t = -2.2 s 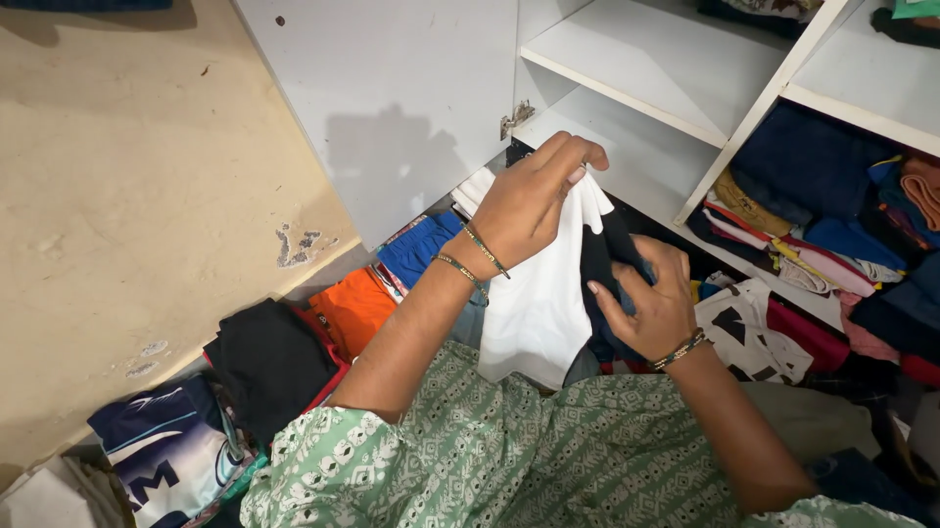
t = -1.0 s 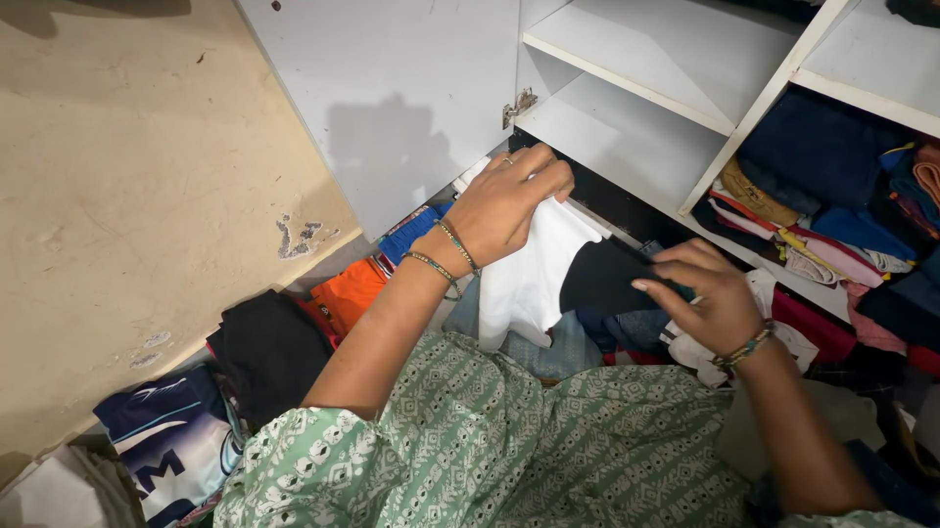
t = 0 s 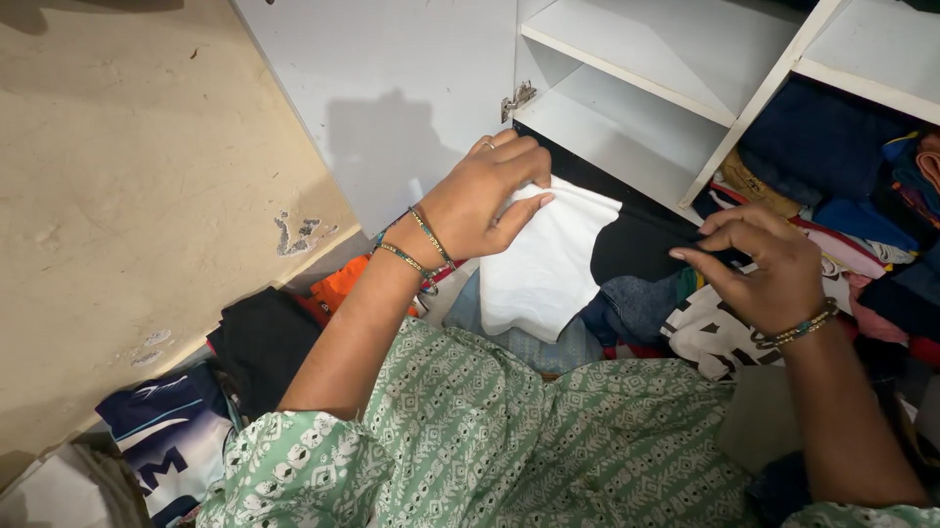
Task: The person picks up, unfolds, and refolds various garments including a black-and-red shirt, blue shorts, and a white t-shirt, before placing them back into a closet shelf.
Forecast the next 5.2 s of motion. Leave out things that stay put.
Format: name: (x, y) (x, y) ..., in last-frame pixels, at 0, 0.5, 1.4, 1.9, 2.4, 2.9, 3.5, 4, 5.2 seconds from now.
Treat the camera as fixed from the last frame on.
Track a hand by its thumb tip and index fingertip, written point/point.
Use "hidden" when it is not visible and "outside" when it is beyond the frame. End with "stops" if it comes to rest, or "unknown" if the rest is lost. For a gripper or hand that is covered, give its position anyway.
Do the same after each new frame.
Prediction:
white and black garment: (566, 261) (579, 254) (521, 330) (521, 396) (536, 399) (529, 399) (535, 391) (535, 403) (543, 373)
left hand: (545, 198)/(536, 189) (549, 186)/(555, 138) (484, 397)/(506, 385) (494, 523)/(513, 509) (501, 526)/(510, 510) (494, 527)/(507, 509) (517, 505)/(515, 488) (512, 370)/(492, 360) (526, 387)/(540, 366)
right hand: (682, 254)/(712, 248) (735, 236)/(756, 196) (638, 372)/(628, 362) (591, 422)/(590, 420) (553, 292)/(560, 289) (531, 297)/(542, 292) (554, 292)/(558, 280) (582, 419)/(585, 413) (620, 418)/(599, 390)

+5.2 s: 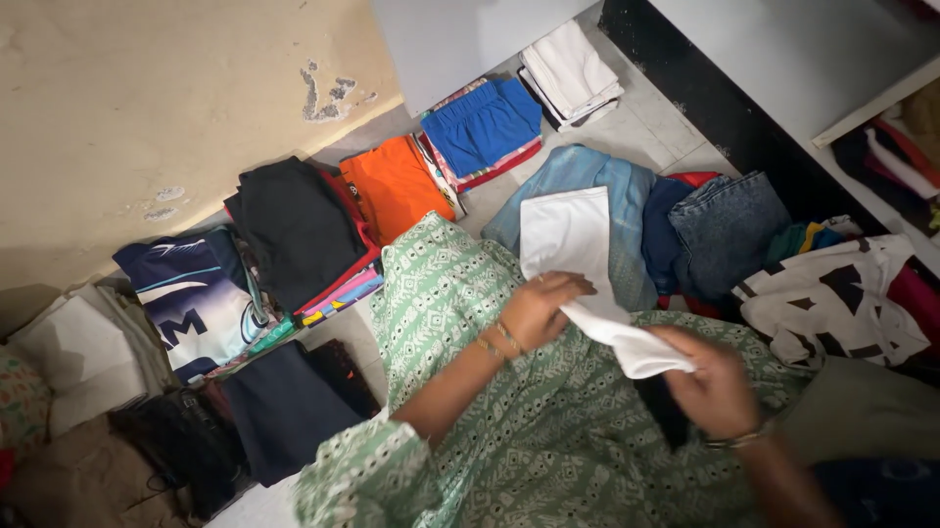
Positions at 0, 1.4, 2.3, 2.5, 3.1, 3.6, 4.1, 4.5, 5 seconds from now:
white and black garment: (585, 293) (561, 277) (565, 274) (562, 275) (566, 271) (560, 273) (548, 275) (549, 269) (553, 261)
left hand: (570, 312)/(594, 293) (446, 341)/(447, 317) (461, 379)/(469, 330) (455, 366)/(468, 330) (466, 363)/(469, 326) (447, 335)/(454, 318) (424, 328)/(440, 304) (438, 309)/(426, 276) (613, 312)/(620, 257)
right hand: (666, 364)/(650, 330) (658, 293)/(661, 289) (528, 398)/(527, 388) (529, 404)/(517, 390) (550, 365)/(551, 355) (550, 365)/(552, 353) (502, 399)/(499, 392) (581, 317)/(581, 311) (656, 278)/(665, 277)

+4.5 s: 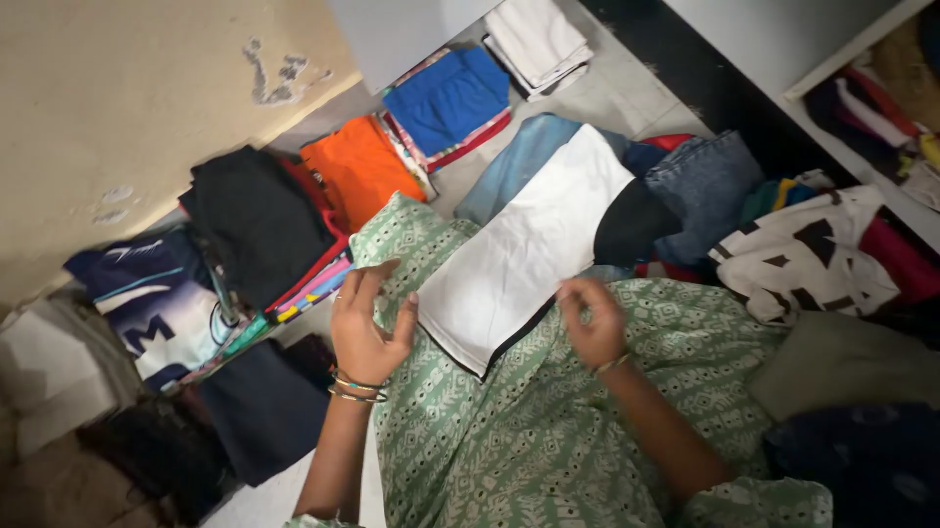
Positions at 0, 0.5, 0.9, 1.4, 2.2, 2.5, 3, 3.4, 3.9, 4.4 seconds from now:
white and black garment: (529, 246) (536, 237) (539, 231) (521, 248) (526, 244) (511, 246) (516, 273) (467, 313) (465, 310) (495, 288)
left hand: (412, 298)/(396, 264) (597, 285)/(602, 229) (608, 286)/(608, 226) (562, 231)/(542, 209) (589, 267)/(584, 213) (553, 225)/(548, 191) (437, 305)/(415, 273) (412, 318)/(394, 286) (408, 313)/(402, 292) (406, 314)/(402, 294)
right hand: (563, 293)/(563, 288) (640, 248)/(649, 246) (646, 238)/(667, 218) (616, 227)/(620, 215) (626, 183)/(626, 195) (585, 211)/(586, 198) (578, 254)/(585, 221) (491, 359)/(467, 327) (474, 354)/(451, 319) (588, 234)/(559, 224)

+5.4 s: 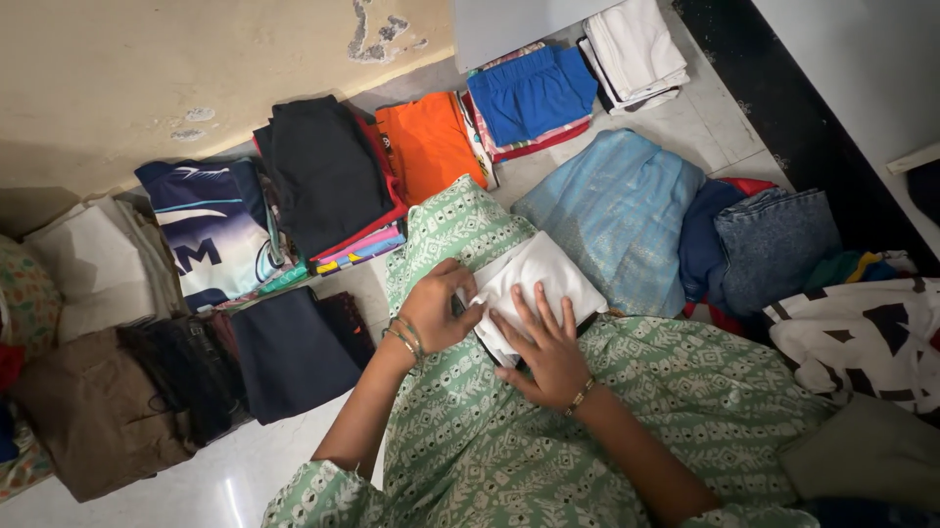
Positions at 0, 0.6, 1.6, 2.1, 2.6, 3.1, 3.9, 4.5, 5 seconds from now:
white and black garment: (532, 293) (528, 304) (477, 295) (475, 298) (474, 297) (472, 296) (472, 296) (472, 296) (481, 299)
left hand: (482, 307)/(470, 298) (461, 307)/(458, 287) (396, 245)/(372, 228) (419, 288)/(396, 293) (413, 288)/(403, 267) (439, 245)/(434, 212) (504, 297)/(518, 256) (482, 262)/(463, 214) (477, 256)/(463, 211)
right hand: (499, 367)/(494, 314) (567, 250)/(568, 233) (557, 285)/(569, 265) (537, 275)/(539, 264) (553, 266)/(562, 241) (497, 366)/(513, 308) (548, 266)/(556, 263) (574, 267)/(571, 248) (544, 282)/(539, 266)

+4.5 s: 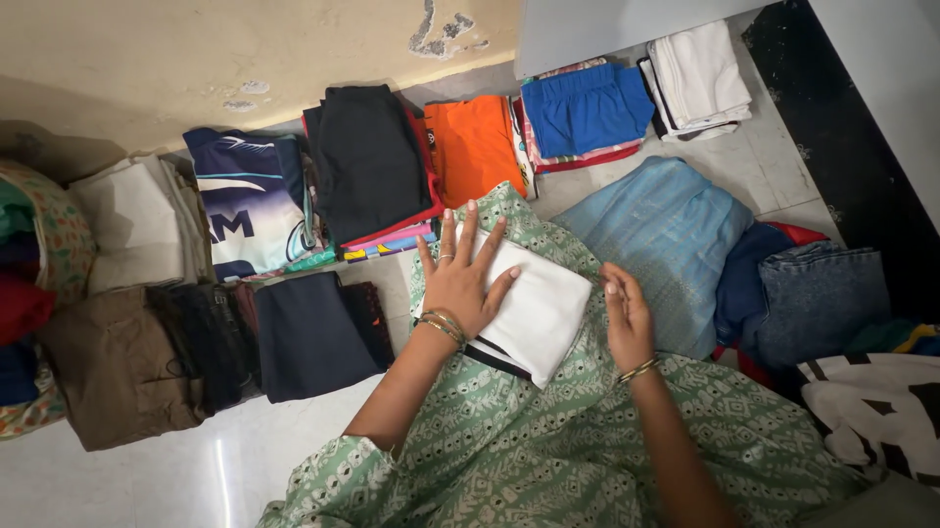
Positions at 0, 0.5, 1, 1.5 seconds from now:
white and black garment: (517, 307) (520, 310) (474, 332) (420, 324)
left hand: (517, 269)/(503, 217) (512, 261)/(504, 214) (444, 256)/(435, 220) (415, 309)/(513, 280)
right hand: (608, 284)/(605, 264) (575, 296)/(571, 279) (565, 296)/(535, 259) (577, 302)/(563, 236)

